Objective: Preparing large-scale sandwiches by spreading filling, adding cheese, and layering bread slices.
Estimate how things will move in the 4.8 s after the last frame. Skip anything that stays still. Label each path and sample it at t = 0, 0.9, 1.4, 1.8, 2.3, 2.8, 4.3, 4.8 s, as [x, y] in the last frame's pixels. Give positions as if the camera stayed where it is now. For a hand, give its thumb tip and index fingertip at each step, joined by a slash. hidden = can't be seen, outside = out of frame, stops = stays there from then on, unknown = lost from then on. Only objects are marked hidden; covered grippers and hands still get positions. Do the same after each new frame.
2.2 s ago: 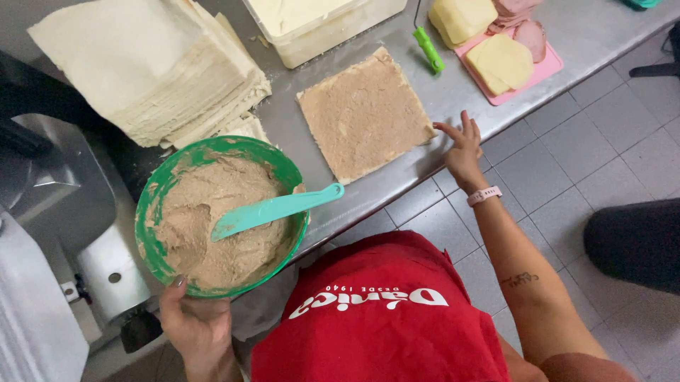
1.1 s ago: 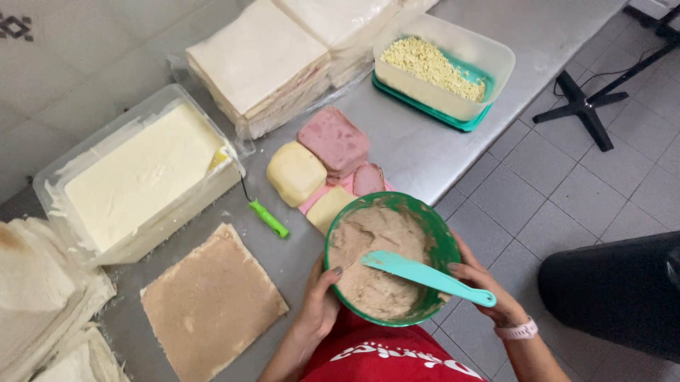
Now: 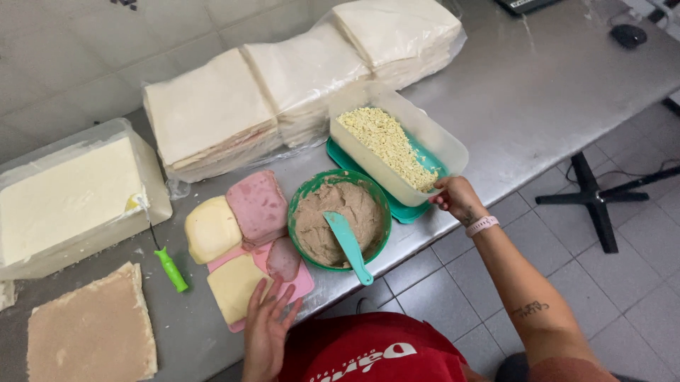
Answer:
clear plastic tub of crumbled cheese: [395, 143] outside outside outside outside outside outside outside
left hand: [272, 300]/[265, 280] outside outside outside outside outside outside outside
right hand: [436, 187]/[436, 185] outside outside outside outside [42, 313]/[51, 303] [116, 265]/[130, 266] [113, 289]/[121, 280]

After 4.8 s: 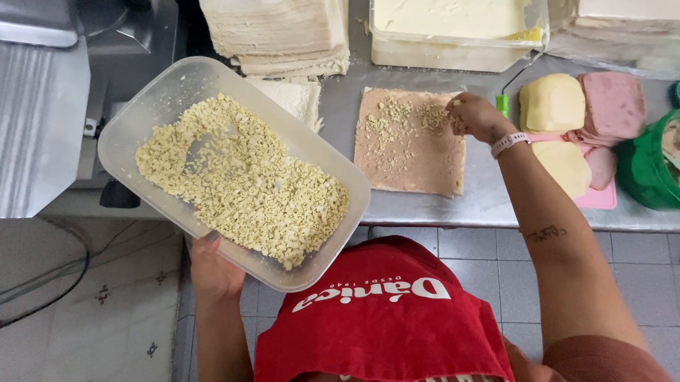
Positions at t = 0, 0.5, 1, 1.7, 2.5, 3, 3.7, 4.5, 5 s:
clear plastic tub of crumbled cheese: [234, 175] [234, 168] [234, 165] [297, 158] [268, 162] [208, 161] [206, 161] [225, 169] [287, 143]
left hand: [218, 238]/[207, 201] [218, 234]/[212, 196] [218, 230]/[214, 195] [283, 202]/[238, 178] [258, 209]/[222, 191] [205, 230]/[174, 213] [202, 237]/[178, 219] [233, 220]/[193, 200] [283, 181]/[234, 169]
right hand: [452, 111]/[446, 107] [469, 136]/[462, 132] [446, 140]/[441, 139] [327, 129]/[307, 127] [412, 102]/[407, 86] [469, 118]/[469, 110] [410, 131]/[409, 127] [391, 88]/[403, 79] [325, 216]/[298, 190]

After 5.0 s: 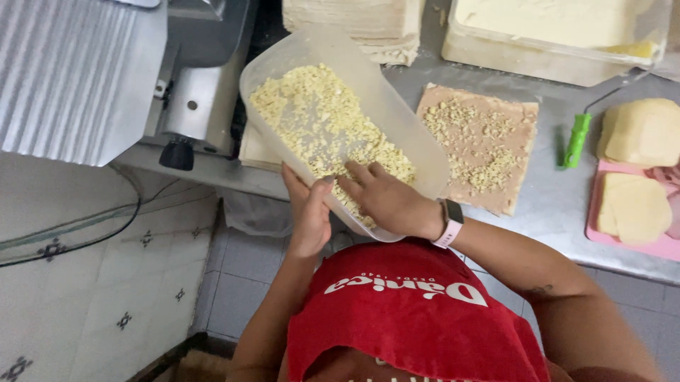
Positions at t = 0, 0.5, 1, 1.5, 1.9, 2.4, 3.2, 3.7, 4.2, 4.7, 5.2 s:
clear plastic tub of crumbled cheese: [342, 133] [311, 139] [278, 136] [269, 142] [265, 145] [254, 157] [278, 150] [317, 137] [276, 138] [260, 132] [244, 140]
left hand: [333, 171]/[285, 150] [300, 187]/[264, 167] [269, 195]/[235, 179] [266, 196]/[228, 178] [266, 203]/[236, 177] [258, 215]/[225, 191] [282, 202]/[235, 186] [313, 185]/[269, 166] [272, 196]/[240, 185] [257, 191]/[224, 178] [242, 196]/[206, 188]
right hand: [365, 211]/[342, 181] [495, 106]/[496, 92] [494, 116]/[500, 105] [550, 103]/[554, 92] [527, 86]/[530, 83] [464, 69]/[459, 60] [431, 119]/[428, 111] [363, 197]/[346, 196] [538, 156]/[542, 156] [519, 165]/[519, 164] [449, 138]/[449, 135]

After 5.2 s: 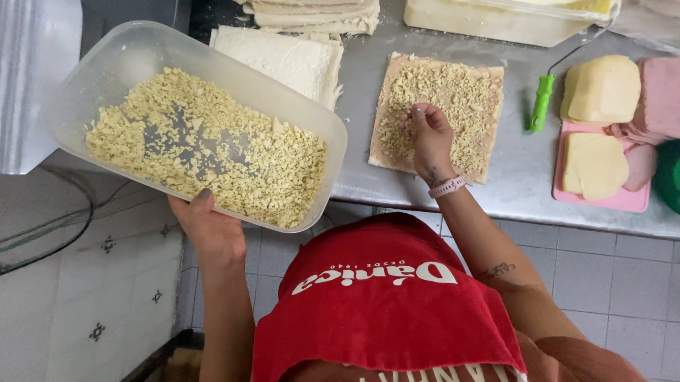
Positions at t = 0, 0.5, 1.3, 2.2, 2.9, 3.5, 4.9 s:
clear plastic tub of crumbled cheese: [200, 127] [188, 136] [193, 128] [212, 120] [658, 94] outside outside
left hand: [204, 188]/[163, 183] [199, 193]/[159, 181] [202, 190]/[163, 183] [208, 185]/[167, 162] [597, 151]/[585, 96] outside outside
right hand: [418, 110]/[418, 107] [392, 127]/[398, 98] [428, 128]/[442, 99] [470, 134]/[461, 102] outside outside outside

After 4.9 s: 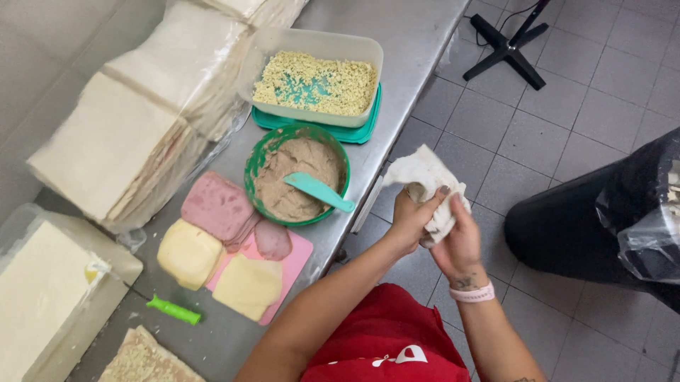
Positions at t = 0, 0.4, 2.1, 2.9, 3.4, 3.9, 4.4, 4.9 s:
white cloth: [429, 189] [397, 296] hidden hidden hidden hidden hidden hidden
left hand: [449, 188]/[437, 184] [412, 284]/[418, 278] outside outside outside outside outside outside
right hand: [455, 190]/[431, 175] [422, 319]/[426, 276] [182, 285]/[176, 281] outside outside outside outside outside

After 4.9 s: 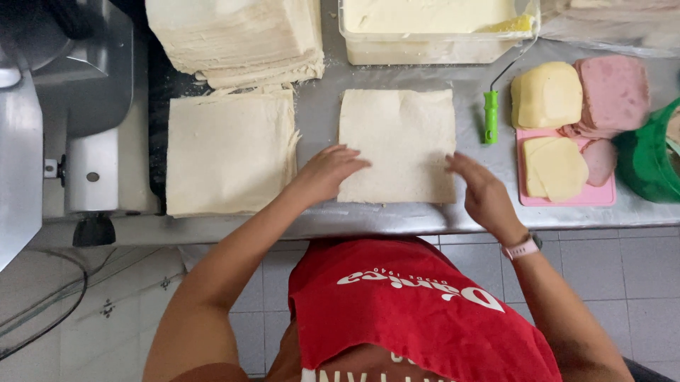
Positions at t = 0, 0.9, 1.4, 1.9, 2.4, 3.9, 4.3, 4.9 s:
white bread slice with frayed edge: [202, 0] [202, 0] [202, 0] [202, 0] outside [327, 19] [392, 151] [395, 142]
left hand: [342, 171]/[368, 158] [395, 181]/[392, 142] [193, 201]/[157, 192] [171, 201]/[151, 185] [149, 216]/[135, 200] [243, 74]/[245, 37] [353, 160]/[338, 132] [353, 168]/[321, 129]
right hand: [464, 174]/[445, 160] [403, 169]/[405, 135] [291, 116]/[282, 101] [215, 35]/[201, 18] [210, 16]/[202, 5] outside [434, 158]/[438, 139] [445, 169]/[458, 139]

